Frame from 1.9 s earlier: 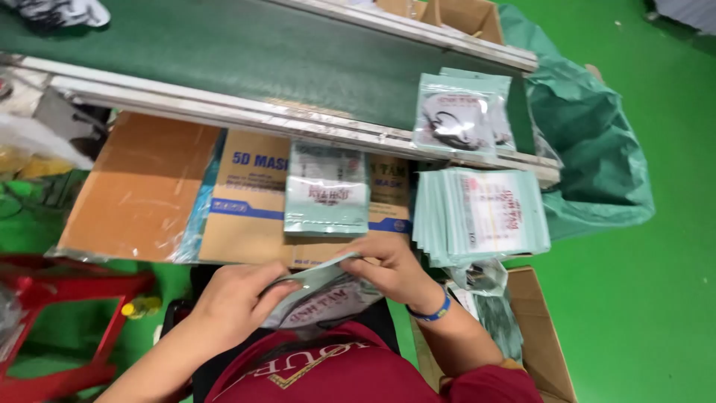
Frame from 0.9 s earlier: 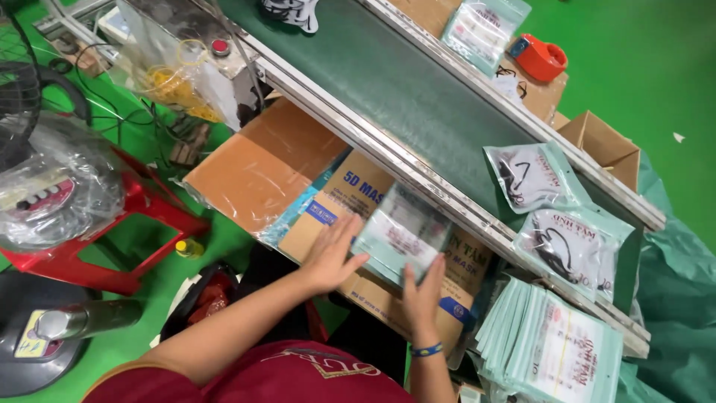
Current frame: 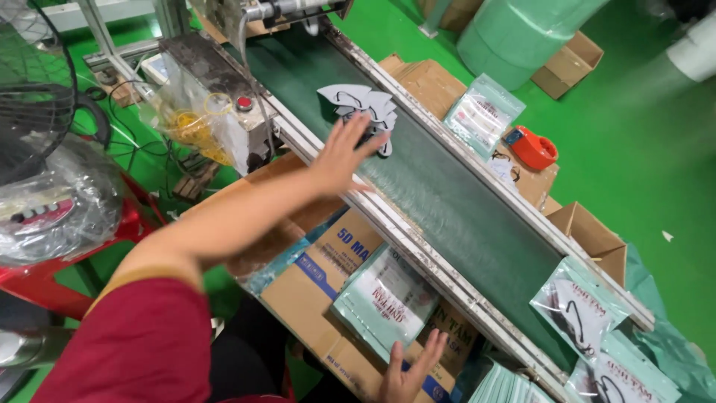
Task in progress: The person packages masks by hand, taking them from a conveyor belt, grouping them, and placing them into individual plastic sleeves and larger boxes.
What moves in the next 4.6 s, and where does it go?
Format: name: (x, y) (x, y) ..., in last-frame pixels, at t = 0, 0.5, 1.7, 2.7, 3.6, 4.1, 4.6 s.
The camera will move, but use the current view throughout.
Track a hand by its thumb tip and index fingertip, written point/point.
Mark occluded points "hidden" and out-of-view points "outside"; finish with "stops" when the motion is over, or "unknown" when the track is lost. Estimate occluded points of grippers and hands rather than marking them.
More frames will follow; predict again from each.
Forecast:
bunch of grey masks: (362, 113) (391, 126) (292, 263) (335, 358) (363, 307) hidden hidden
mint-green plastic mask pouch: (387, 302) (387, 302) (387, 302) (386, 279) (384, 311) (334, 396) (337, 392)
left hand: (373, 192)/(388, 133) (389, 128)/(391, 124) (287, 287)/(299, 239) (325, 360)/(347, 323) (344, 312)/(352, 302) (316, 394)/(324, 386) (323, 373)/(325, 355)
right hand: (400, 341)/(437, 331) (391, 291)/(417, 268) (295, 282)/(311, 244) (370, 318)/(371, 315) (330, 327)/(344, 292) (332, 377)/(334, 365) (349, 372)/(348, 364)

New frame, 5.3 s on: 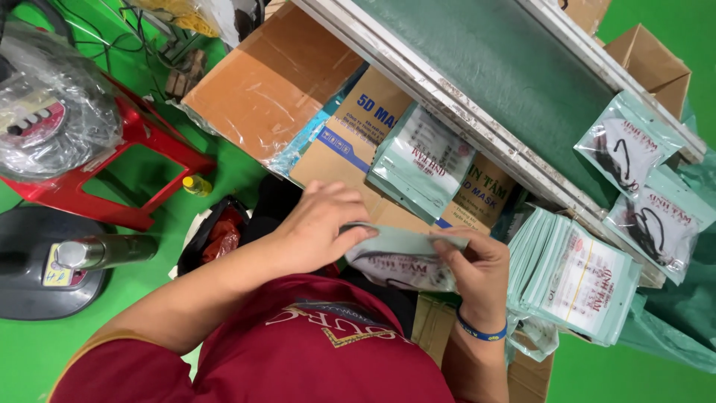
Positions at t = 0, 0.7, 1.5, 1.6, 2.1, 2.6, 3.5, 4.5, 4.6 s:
mint-green plastic mask pouch: (405, 260) (406, 257) (392, 281) (393, 273) (572, 154) (587, 112) stops
bunch of grey masks: hidden hidden outside outside outside outside (354, 101) (410, 159) (420, 154)
left hand: (372, 241)/(366, 226) (389, 245)/(391, 226) (383, 235)/(368, 219) (393, 223)/(383, 208) (362, 144)/(359, 108) outside (337, 160)/(348, 103) (335, 231)/(368, 183) (367, 208)/(377, 170)
right hand: (438, 244)/(438, 235) (418, 245)/(417, 237) (464, 241)/(459, 227) (454, 232)/(454, 227) (558, 183)/(610, 167) (430, 231)/(425, 229) (341, 150)/(371, 104) (363, 202)/(373, 175) (367, 207)/(374, 182)

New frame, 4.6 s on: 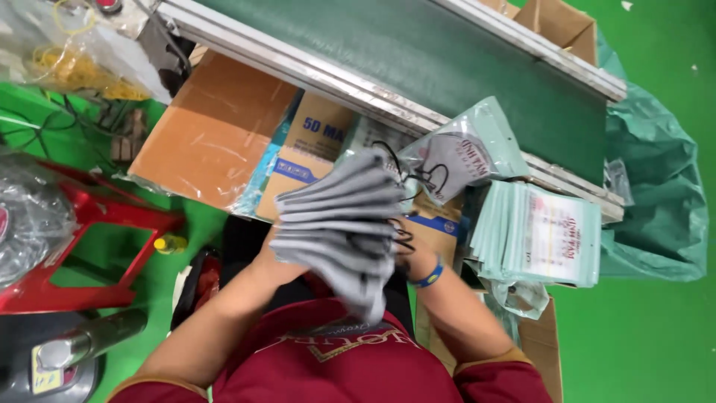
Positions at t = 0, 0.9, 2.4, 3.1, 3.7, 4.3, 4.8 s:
bunch of grey masks: (341, 229) (331, 229) (322, 199) hidden hidden hidden hidden
mint-green plastic mask pouch: (375, 143) (375, 143) (401, 188) (369, 272) (356, 263) (366, 257) (363, 261)
left hand: (331, 251)/(333, 211) (345, 217)/(349, 192) (346, 203)/(345, 185) (343, 273)/(349, 261) (345, 252)/(340, 237) (334, 251)/(325, 241) (332, 246)/(320, 243)
right hand: (333, 247)/(334, 222) (367, 198)/(387, 146) (364, 201)/(367, 175) (361, 259)/(360, 247) (365, 245)/(362, 238) (402, 241)/(396, 235) (403, 252)/(397, 245)

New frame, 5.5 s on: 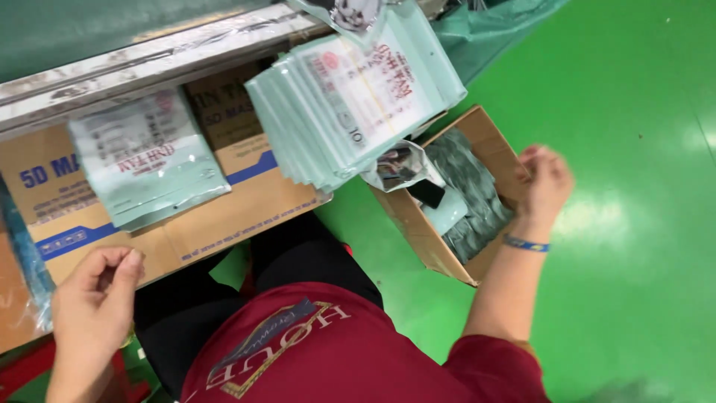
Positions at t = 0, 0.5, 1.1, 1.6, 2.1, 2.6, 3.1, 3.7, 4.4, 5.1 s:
bunch of grey masks: hidden (63, 54) (98, 33) (145, 250) (138, 273) (172, 248) (86, 274) (74, 328) (259, 329) (202, 283)
mint-green plastic mask pouch: (148, 154) (148, 154) (148, 154) (148, 154) (148, 154) (148, 154) (148, 154) (148, 154) (201, 238) (196, 291)
left hand: (136, 255)/(138, 255) (104, 113)/(53, 47) (92, 57)/(73, 28) (142, 299)/(99, 220) (140, 301)/(102, 257) (120, 320)/(108, 268) (77, 300)/(77, 284) (69, 355)/(61, 328) (235, 334)/(242, 308) (192, 295)/(194, 275)

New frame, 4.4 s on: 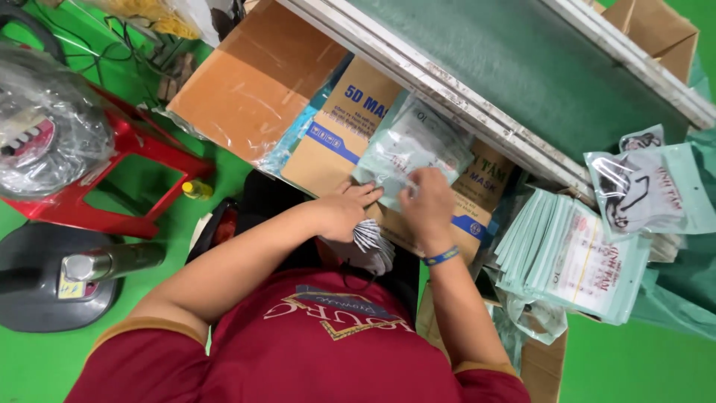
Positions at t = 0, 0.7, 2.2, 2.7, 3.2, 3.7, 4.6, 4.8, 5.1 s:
bunch of grey masks: (364, 246) (380, 185) hidden hidden hidden hidden hidden hidden hidden
mint-green plastic mask pouch: (414, 151) (444, 194) (398, 246) (389, 256) (397, 257) (395, 258) (400, 251) (405, 248) (408, 240)
left hand: (347, 238)/(356, 221) (368, 189)/(376, 174) (376, 232)/(371, 224) (370, 239)/(369, 219) (387, 242)/(387, 234) (386, 240)/(383, 223) (384, 233)/(383, 226) (387, 239)/(390, 219) (391, 236)/(392, 227)
right hand: (408, 184)/(414, 178) (387, 191)/(396, 164) (426, 229)/(426, 217) (410, 234)/(410, 225) (407, 243)/(407, 235) (413, 237)/(410, 230) (421, 234)/(421, 230) stops

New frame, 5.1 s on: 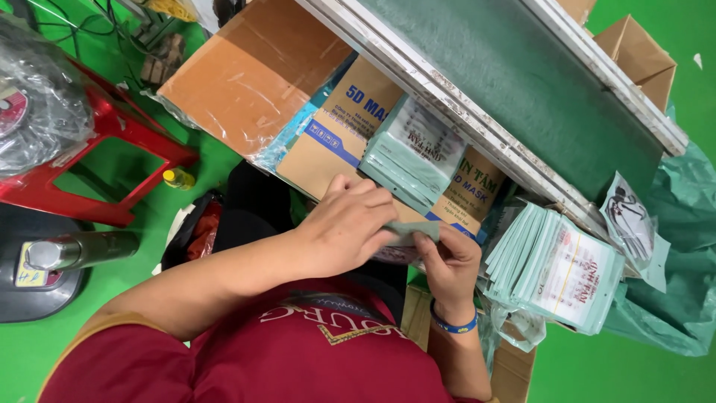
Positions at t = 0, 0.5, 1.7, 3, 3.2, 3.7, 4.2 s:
mint-green plastic mask pouch: (403, 242) (397, 247) (399, 258) (400, 244) (392, 246) (391, 258) (391, 254)
left hand: (388, 238)/(390, 228) (384, 241)/(385, 231) (388, 250)/(389, 233) (382, 240)/(384, 230) (381, 240)/(382, 233) (383, 250)/(381, 241) (375, 249)/(378, 240)
right hand: (417, 237)/(415, 233) (418, 238)/(417, 232) (416, 239)/(418, 243) (409, 241)/(411, 233) (402, 244)/(401, 233) (402, 245)/(402, 241) (399, 250)/(397, 240)

